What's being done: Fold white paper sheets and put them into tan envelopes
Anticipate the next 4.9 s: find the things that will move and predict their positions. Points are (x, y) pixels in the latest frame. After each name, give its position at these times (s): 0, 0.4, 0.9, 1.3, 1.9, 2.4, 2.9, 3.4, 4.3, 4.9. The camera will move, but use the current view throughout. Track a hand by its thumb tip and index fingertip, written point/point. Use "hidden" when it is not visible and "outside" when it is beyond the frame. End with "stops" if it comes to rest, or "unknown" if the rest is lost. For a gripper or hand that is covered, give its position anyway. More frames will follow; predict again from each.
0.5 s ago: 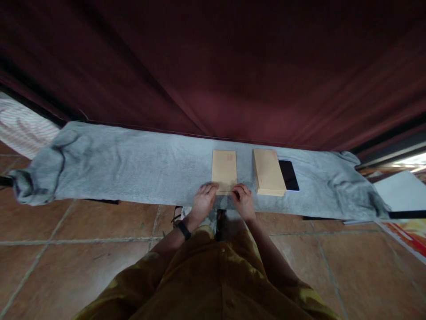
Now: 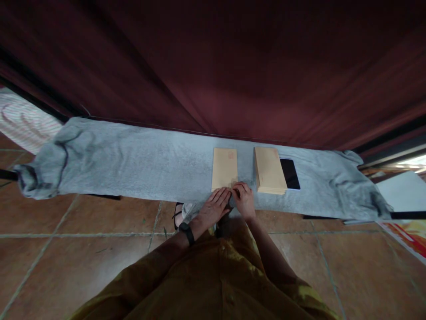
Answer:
tan envelope with red stamp mark: (225, 169) (225, 169) (225, 170) (225, 169) (226, 169) (226, 169) (226, 169) (228, 167) (234, 172) (229, 173)
left hand: (229, 210)/(231, 194) (224, 208)/(229, 197) (222, 208)/(228, 195) (220, 209)/(221, 192) (218, 208)/(216, 191) (215, 204)/(216, 192) (215, 191)/(215, 182) (223, 185)/(217, 186) (230, 190)/(225, 189) (226, 192)/(220, 191)
right hand: (233, 190)/(232, 190) (229, 202)/(225, 191) (228, 203)/(226, 191) (229, 204)/(227, 192) (237, 203)/(236, 191) (220, 204)/(220, 191) (230, 203)/(230, 191) (231, 201)/(231, 189) unknown

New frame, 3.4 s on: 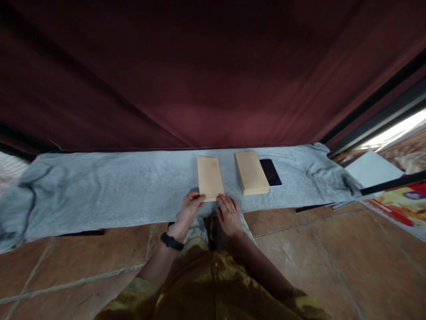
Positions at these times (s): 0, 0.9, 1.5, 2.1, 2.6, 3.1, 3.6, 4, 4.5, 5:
tan envelope with red stamp mark: (210, 177) (216, 181) (213, 182) (216, 176) (202, 181) (208, 176) stops
left hand: (208, 196)/(203, 198) (215, 199)/(211, 199) (212, 202)/(207, 202) (214, 197)/(210, 199) (205, 196)/(203, 194) (201, 195)/(200, 187) (211, 216)/(209, 202) (210, 219)/(204, 203) (213, 216)/(213, 201) (203, 209)/(203, 202)

